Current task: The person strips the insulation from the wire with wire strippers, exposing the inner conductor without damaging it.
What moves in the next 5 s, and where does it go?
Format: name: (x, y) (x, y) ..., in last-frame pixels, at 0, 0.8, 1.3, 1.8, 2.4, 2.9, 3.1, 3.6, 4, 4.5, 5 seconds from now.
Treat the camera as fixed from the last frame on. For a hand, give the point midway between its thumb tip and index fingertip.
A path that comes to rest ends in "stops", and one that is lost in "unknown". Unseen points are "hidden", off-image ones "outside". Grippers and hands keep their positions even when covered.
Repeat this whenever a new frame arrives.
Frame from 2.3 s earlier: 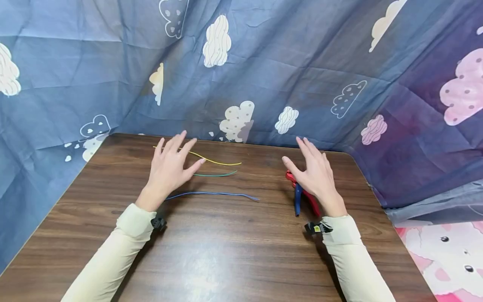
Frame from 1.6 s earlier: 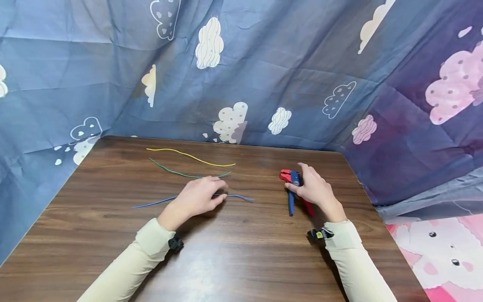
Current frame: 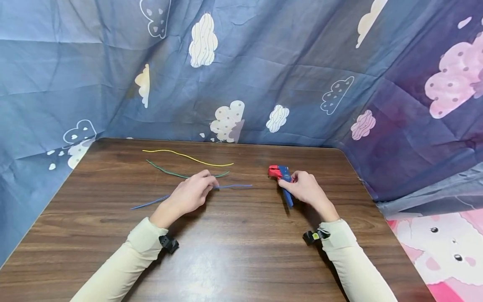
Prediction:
red and blue wire stripper: (285, 180) (286, 163) (287, 164) (284, 166) (284, 163) (277, 171) (280, 170) (278, 174) stops
blue wire: (220, 187) (226, 174) (224, 165) (220, 162) (220, 161) (214, 155) (215, 155) (215, 156) (216, 156) (219, 158) (221, 160)
left hand: (223, 187) (227, 176) (226, 169) (224, 165) (223, 163) (219, 158) (219, 158) (220, 159) (220, 159) (224, 162) (225, 164)
right hand: (293, 183) (288, 158) (294, 155) (290, 156) (291, 156) (285, 169) (286, 168) (285, 170) (283, 171) stops

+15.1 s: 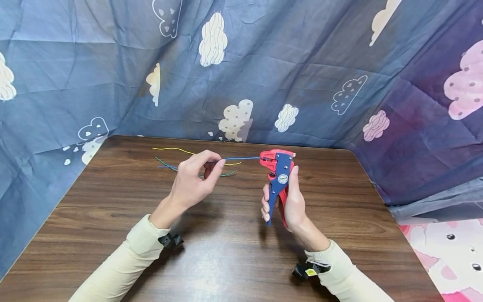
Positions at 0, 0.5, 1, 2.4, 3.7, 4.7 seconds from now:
blue wire: (226, 159) (226, 159) (225, 158) (224, 158) (220, 199) (195, 206)
left hand: (230, 163) (229, 163) (228, 163) (228, 162) (225, 200) (229, 189)

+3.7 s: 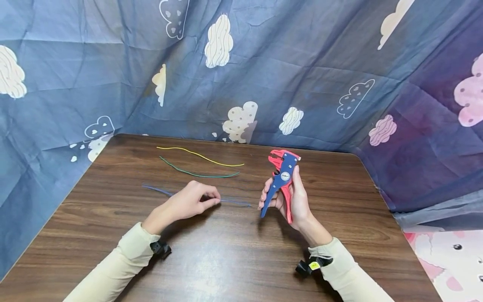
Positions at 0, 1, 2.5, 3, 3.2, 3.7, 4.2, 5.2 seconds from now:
red and blue wire stripper: (282, 180) (284, 179) (281, 182) (279, 183) (279, 183) (278, 185) (274, 189) (273, 192)
blue wire: (222, 200) (197, 207) stops
green wire: (196, 174) (196, 174) (216, 175) (227, 165) (229, 163) (228, 161) (231, 165) (233, 169)
left hand: (227, 201) (232, 190) (221, 174) (230, 166) (231, 164) (231, 163) (234, 166) (237, 169)
right hand: (289, 178) (292, 178) (287, 181) (285, 183) (285, 183) (284, 185) (280, 188) (280, 193)

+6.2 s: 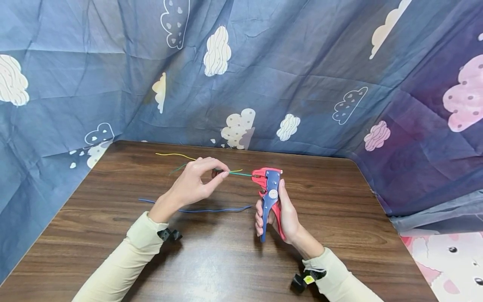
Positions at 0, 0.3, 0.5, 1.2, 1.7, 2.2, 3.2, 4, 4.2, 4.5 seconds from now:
green wire: (232, 174) (234, 172) (234, 172) (233, 171) (234, 172) (233, 172) (231, 177) (223, 189) (221, 192) (220, 194)
left hand: (236, 175) (238, 175) (238, 175) (236, 173) (237, 174) (237, 174) (234, 178) (227, 190) (226, 193) (226, 196)

